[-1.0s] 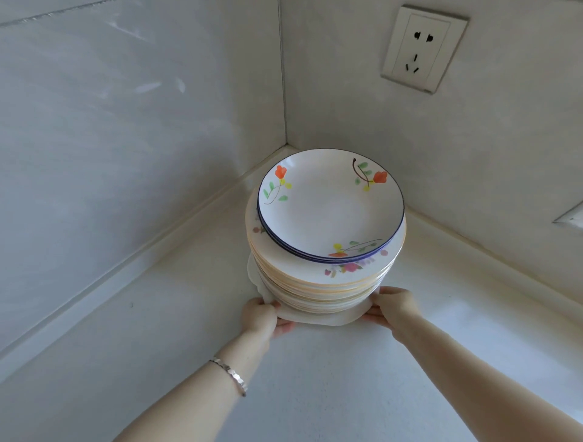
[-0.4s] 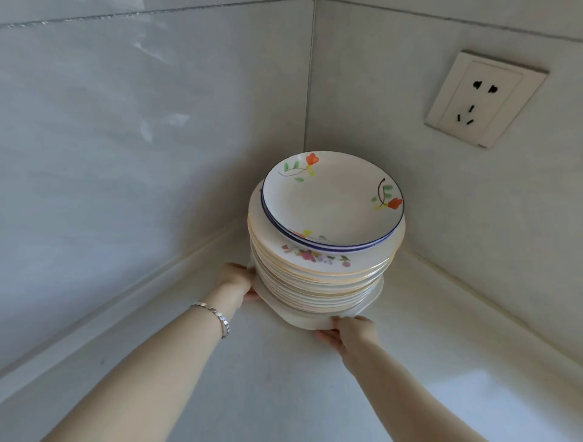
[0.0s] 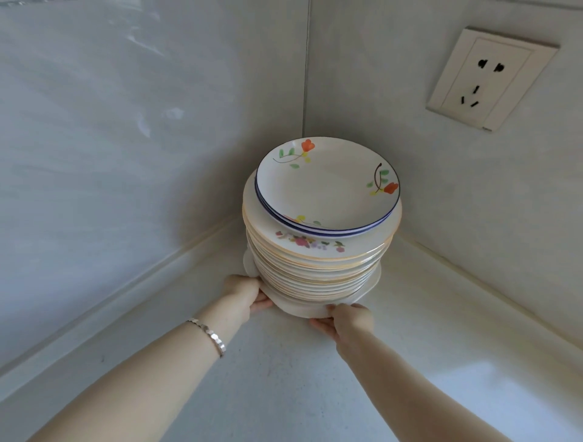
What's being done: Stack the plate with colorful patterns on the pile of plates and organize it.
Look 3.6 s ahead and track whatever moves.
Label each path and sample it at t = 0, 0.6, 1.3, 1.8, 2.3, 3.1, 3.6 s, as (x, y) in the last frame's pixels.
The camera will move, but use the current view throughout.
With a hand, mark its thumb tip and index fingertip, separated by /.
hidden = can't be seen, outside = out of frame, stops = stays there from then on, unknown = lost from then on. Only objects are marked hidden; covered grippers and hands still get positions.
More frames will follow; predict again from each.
stack of patterned plates: (321, 228) (311, 225) (309, 224) (310, 224) (314, 230) stops
left hand: (262, 284)/(266, 281) (254, 283)/(261, 277) (256, 283)/(264, 278) (257, 286)/(265, 279) (241, 161)/(223, 151) (235, 167)/(244, 177) (230, 185)/(225, 193)
right hand: (328, 310)/(328, 302) (326, 305)/(322, 295) (360, 286)/(352, 281) (362, 284)/(353, 285) (396, 164)/(411, 153) (393, 163)/(370, 184) (387, 201)/(373, 223)

